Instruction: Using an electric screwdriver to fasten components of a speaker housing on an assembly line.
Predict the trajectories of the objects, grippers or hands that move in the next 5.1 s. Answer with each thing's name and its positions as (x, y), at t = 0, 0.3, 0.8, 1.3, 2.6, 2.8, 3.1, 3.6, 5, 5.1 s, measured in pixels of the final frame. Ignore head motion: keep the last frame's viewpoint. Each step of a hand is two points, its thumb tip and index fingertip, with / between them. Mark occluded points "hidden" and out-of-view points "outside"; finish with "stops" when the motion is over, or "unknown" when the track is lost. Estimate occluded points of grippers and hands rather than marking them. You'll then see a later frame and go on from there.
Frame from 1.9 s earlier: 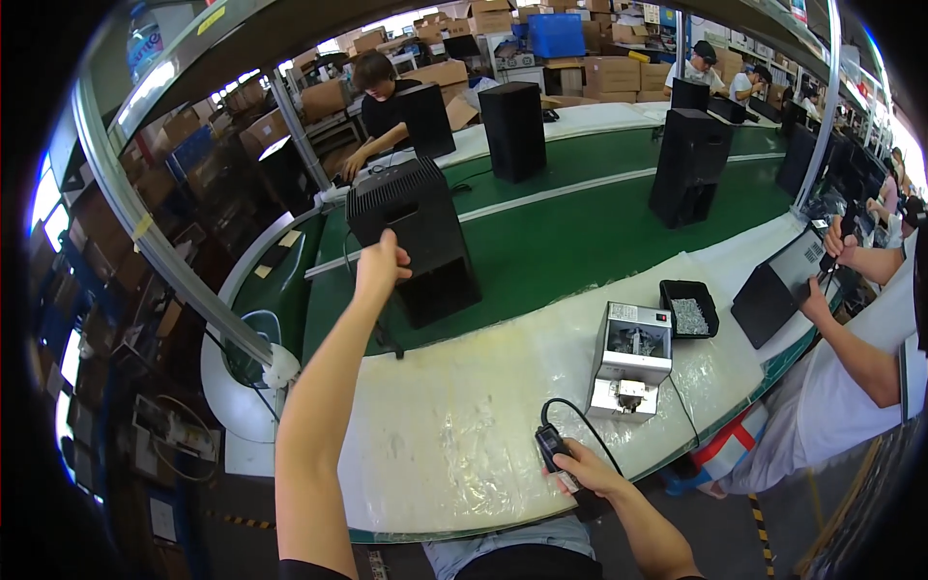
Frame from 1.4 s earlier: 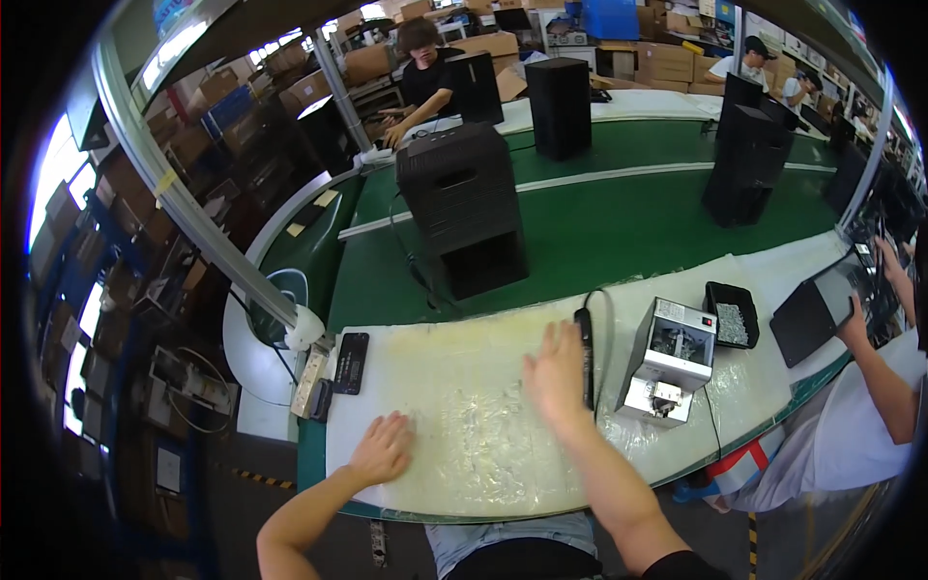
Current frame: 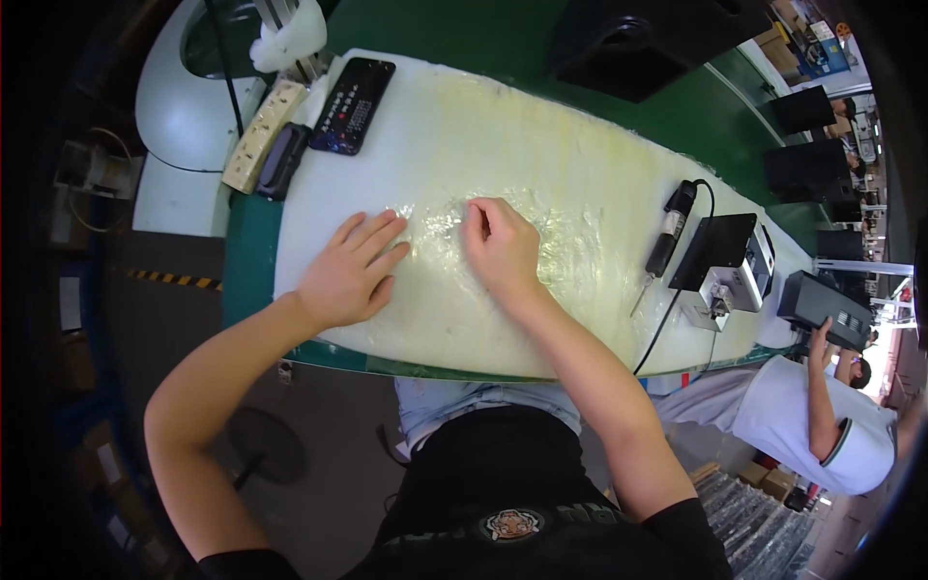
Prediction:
left hand: (384, 280)/(403, 247) (385, 276)/(403, 244) (388, 284)/(406, 250) (389, 285)/(406, 254) (354, 263)/(380, 238) (348, 258)/(373, 232) (295, 280)/(327, 252) (312, 288)/(348, 268) (294, 298)/(319, 277) (298, 296)/(323, 272)
right hand: (476, 210)/(474, 207) (478, 209)/(476, 207) (479, 212)/(476, 209) (474, 217)/(475, 213) (414, 212)/(412, 211) (416, 208)/(416, 209) (411, 212)/(414, 211) (415, 220)/(416, 220) (387, 235)/(391, 232) (387, 233)/(389, 231)

